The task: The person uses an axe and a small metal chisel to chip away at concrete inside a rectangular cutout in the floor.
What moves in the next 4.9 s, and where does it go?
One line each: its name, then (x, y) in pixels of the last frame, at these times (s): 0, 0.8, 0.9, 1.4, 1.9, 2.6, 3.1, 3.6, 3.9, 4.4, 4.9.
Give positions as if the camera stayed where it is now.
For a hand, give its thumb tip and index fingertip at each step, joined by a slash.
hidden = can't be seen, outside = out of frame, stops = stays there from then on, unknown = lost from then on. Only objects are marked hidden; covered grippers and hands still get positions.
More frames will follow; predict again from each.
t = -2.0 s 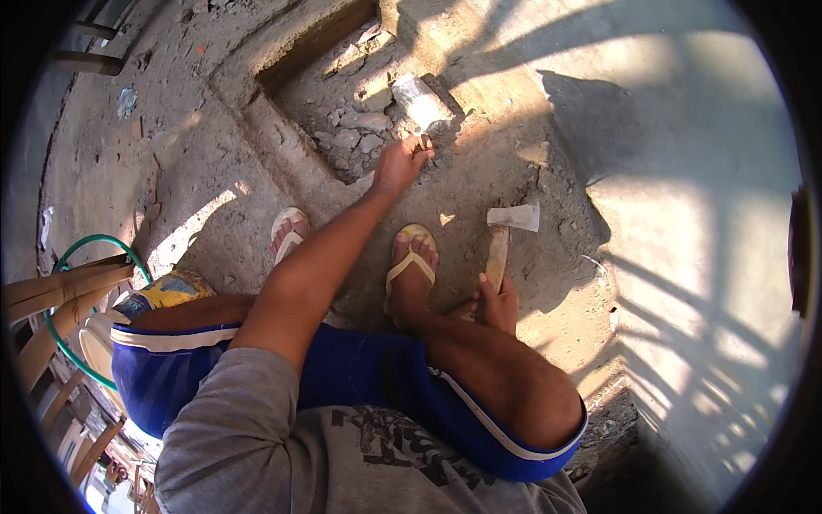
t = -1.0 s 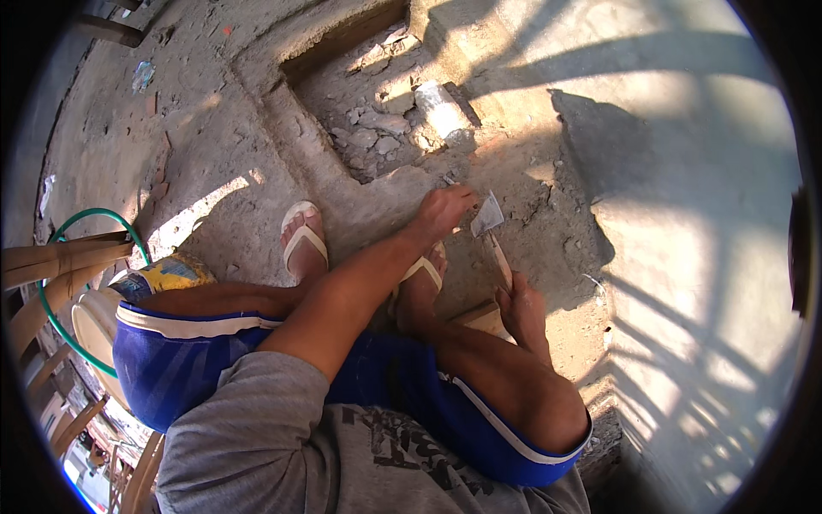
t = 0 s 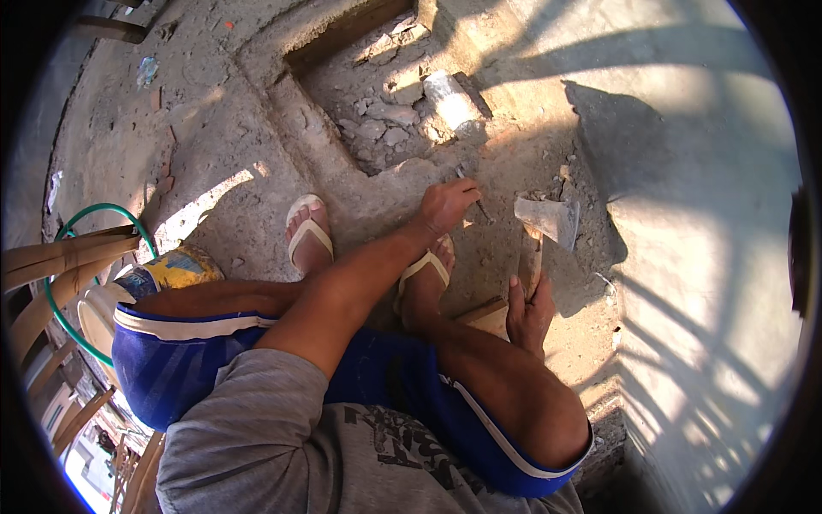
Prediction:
wooden-handled axe: (533, 248) (513, 257) (507, 254) (506, 248) (493, 246) (559, 196) (500, 173) (578, 43) (472, 145) (472, 162) (476, 177)
small metal chisel: (475, 195) (477, 192) (470, 182) (427, 158) (435, 154) (447, 168) (430, 151) (441, 155) (447, 154) (453, 161) (454, 166)
left hand: (470, 201)/(478, 195) (468, 200)/(479, 193) (463, 191)/(474, 184) (439, 160)/(437, 155) (437, 169)/(437, 162) (445, 179)/(443, 171) (436, 163)/(434, 159) (443, 167)/(441, 159) (451, 163)/(450, 155) (452, 169)/(454, 161) (454, 170)/(454, 165)
right hand: (512, 280)/(525, 275) (499, 293)/(512, 288) (494, 291)/(506, 289) (485, 286)/(489, 284) (472, 288)/(480, 284) (506, 213)/(518, 208) (489, 220)/(499, 214) (507, 127)/(528, 104) (501, 175)/(513, 159) (501, 200)/(506, 176) (497, 214)/(512, 197)

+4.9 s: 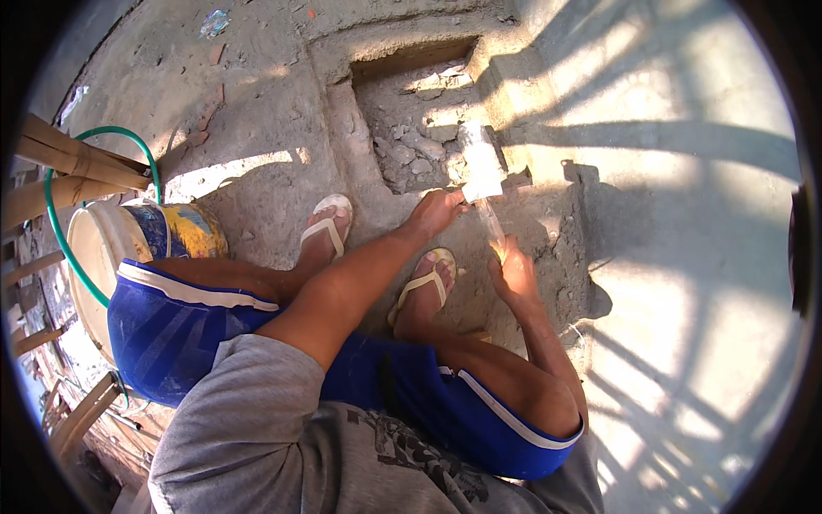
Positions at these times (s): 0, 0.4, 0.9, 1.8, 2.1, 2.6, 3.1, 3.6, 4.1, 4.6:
wooden-handled axe: (487, 211) (666, 225) (680, 198) (506, 211) (596, 257) (617, 238) (551, 160) (539, 159) (498, 234) (482, 297)
small metal chisel: (462, 202) (451, 198) (453, 205) (458, 212) (460, 213) (461, 213) (462, 217) (465, 221) (466, 227) (445, 219)
left hand: (462, 205)/(461, 201) (447, 200)/(449, 204) (450, 209)/(449, 205) (454, 216)/(453, 208) (458, 217)/(456, 210) (453, 224)/(456, 208) (456, 228)/(458, 207) (456, 231)/(460, 214) (457, 234)/(460, 223) (447, 247)/(454, 237)
right hand: (499, 244)/(513, 233) (567, 210)/(584, 201) (573, 195)/(588, 189) (501, 257)/(513, 244) (541, 244)/(550, 238) (533, 233)/(548, 226) (526, 216)/(540, 213) (529, 217)/(538, 202) (514, 273)/(522, 258) (469, 331)/(474, 326)

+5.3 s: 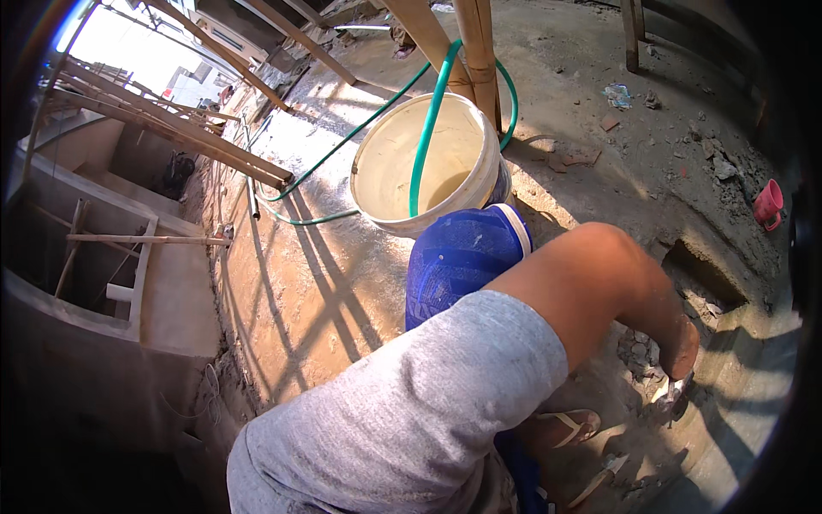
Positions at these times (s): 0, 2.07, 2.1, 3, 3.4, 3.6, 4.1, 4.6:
wooden-handled axe: (600, 479) (675, 354) (681, 347) (627, 392) (621, 388) (664, 380) (606, 395) (673, 447)
small metal chisel: hidden (491, 165) (495, 166) (507, 171) (496, 169) (493, 167) (485, 163) (487, 162)
left hand: (670, 372)/(672, 368) (509, 180)/(508, 178) (511, 181)/(510, 178) (517, 182)/(515, 180) (508, 178)/(507, 176) (508, 180)/(507, 177) (499, 176)/(498, 174) (501, 173)/(499, 170)
right hand: (582, 469)/(600, 465) (671, 400)/(685, 393) (670, 399)/(683, 393) (638, 417)/(644, 415) (620, 419)/(629, 415) (644, 412)/(652, 410) (608, 426)/(616, 420) (644, 456)/(645, 457)

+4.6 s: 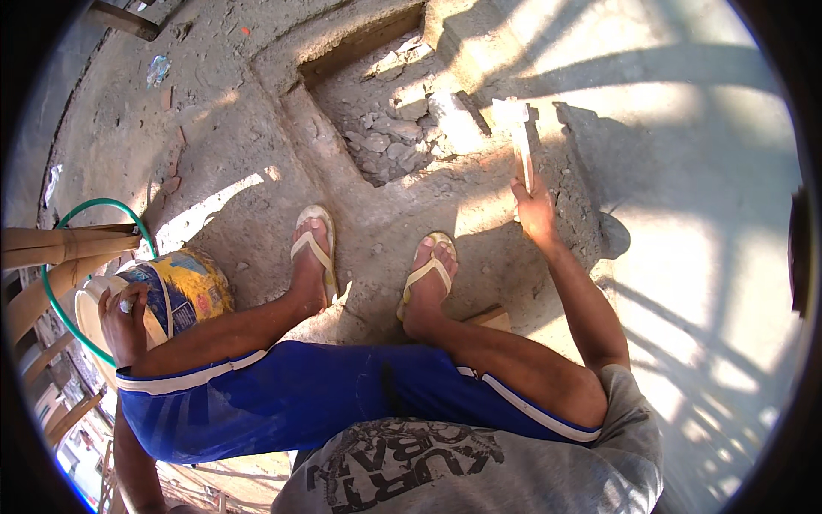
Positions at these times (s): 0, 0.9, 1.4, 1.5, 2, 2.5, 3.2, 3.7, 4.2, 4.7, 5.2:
wooden-handled axe: (523, 145) (451, 194) (505, 256) (498, 261) (505, 251) (458, 50) (440, 35) (438, 29) (427, 22) (431, 37) (444, 69)
small metal chisel: (127, 306) (221, 188) (450, 116) (460, 125) (470, 139) (476, 137) stops
left hand: (138, 294)/(137, 292) (234, 181)/(234, 188) (455, 117)/(452, 116) (464, 125)/(461, 124) (476, 138)/(474, 139) (482, 139)/(477, 140) stops
right hand: (513, 184)/(517, 180) (457, 237)/(459, 237) (517, 291)/(528, 280) (512, 298)/(523, 285) (515, 281)/(521, 284) (494, 76)/(492, 61) (473, 62)/(473, 47) (462, 58)/(463, 44) (449, 48)/(446, 30) (466, 60)/(466, 39) (475, 67)/(471, 55)

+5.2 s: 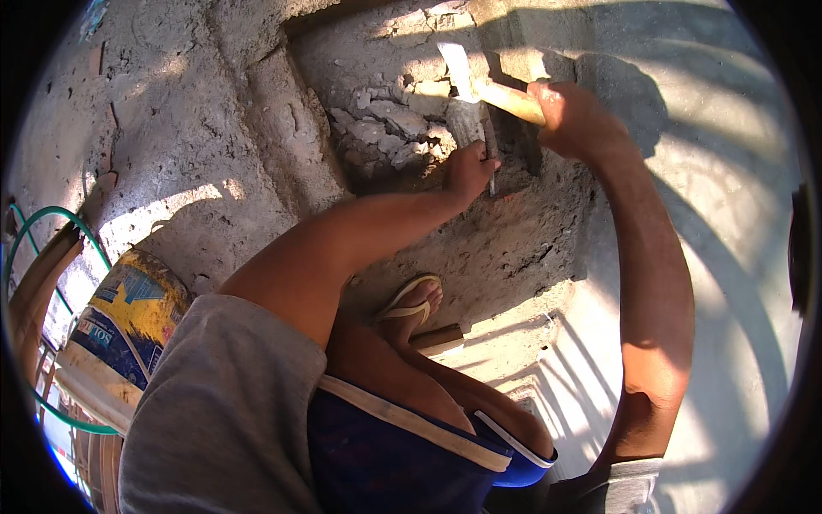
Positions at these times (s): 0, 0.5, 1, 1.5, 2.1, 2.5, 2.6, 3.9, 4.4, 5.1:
wooden-handled axe: (495, 94) (490, 107) (498, 114) (514, 38) (483, 82) (503, 26) (514, 24) (544, 285) (538, 280) (571, 276)
small metal chisel: (489, 159) (487, 157) (489, 158) (482, 154) (484, 157) (484, 157) (480, 155) (533, 182) (534, 199) (530, 218)
left hand: (497, 162)/(481, 165) (493, 161)/(483, 161) (489, 161)/(481, 161) (490, 160)/(478, 161) (489, 160)/(480, 161) (491, 163)/(482, 162) (491, 161)/(481, 161) (531, 196)/(529, 186) (530, 213)/(527, 203) (526, 226)/(527, 214)
right hand: (538, 116)/(538, 92) (533, 126)/(533, 107) (528, 124)/(534, 104) (520, 77)/(527, 55) (517, 102)/(517, 82) (513, 65)/(518, 34) (525, 45)/(537, 9) (514, 299)/(515, 297) (510, 292)/(508, 293) (558, 300)/(567, 296)

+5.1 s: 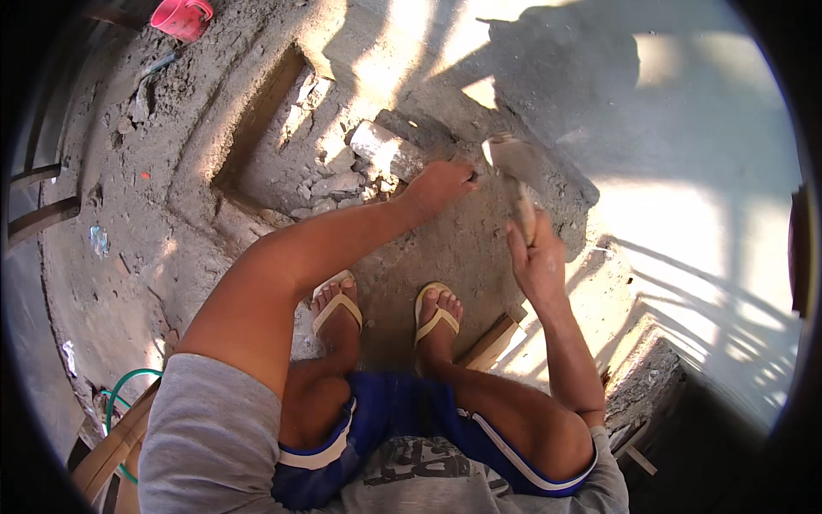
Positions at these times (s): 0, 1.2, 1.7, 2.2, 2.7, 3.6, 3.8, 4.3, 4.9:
wooden-handled axe: (519, 191) (634, 184) (532, 193) (640, 290) (589, 236) (560, 195) (537, 199) (520, 187) (634, 208)
small metal chisel: (473, 176) (478, 178) (476, 175) (476, 179) (475, 178) (462, 140) (479, 155) (484, 169) (478, 171)
left hand: (474, 185)/(470, 175) (471, 190)/(471, 175) (476, 188)/(470, 175) (475, 190)/(470, 179) (473, 190)/(471, 178) (466, 154)/(461, 146) (479, 170)/(473, 161) (484, 187)/(479, 172) (477, 183)/(476, 169)
right hand: (522, 223)/(536, 213) (578, 225)/(577, 215) (516, 232)/(525, 228) (563, 249)/(575, 231) (541, 236)/(550, 226) (529, 223)/(531, 230) (516, 231)/(521, 236) (515, 229)/(525, 225) (566, 223)/(570, 213)

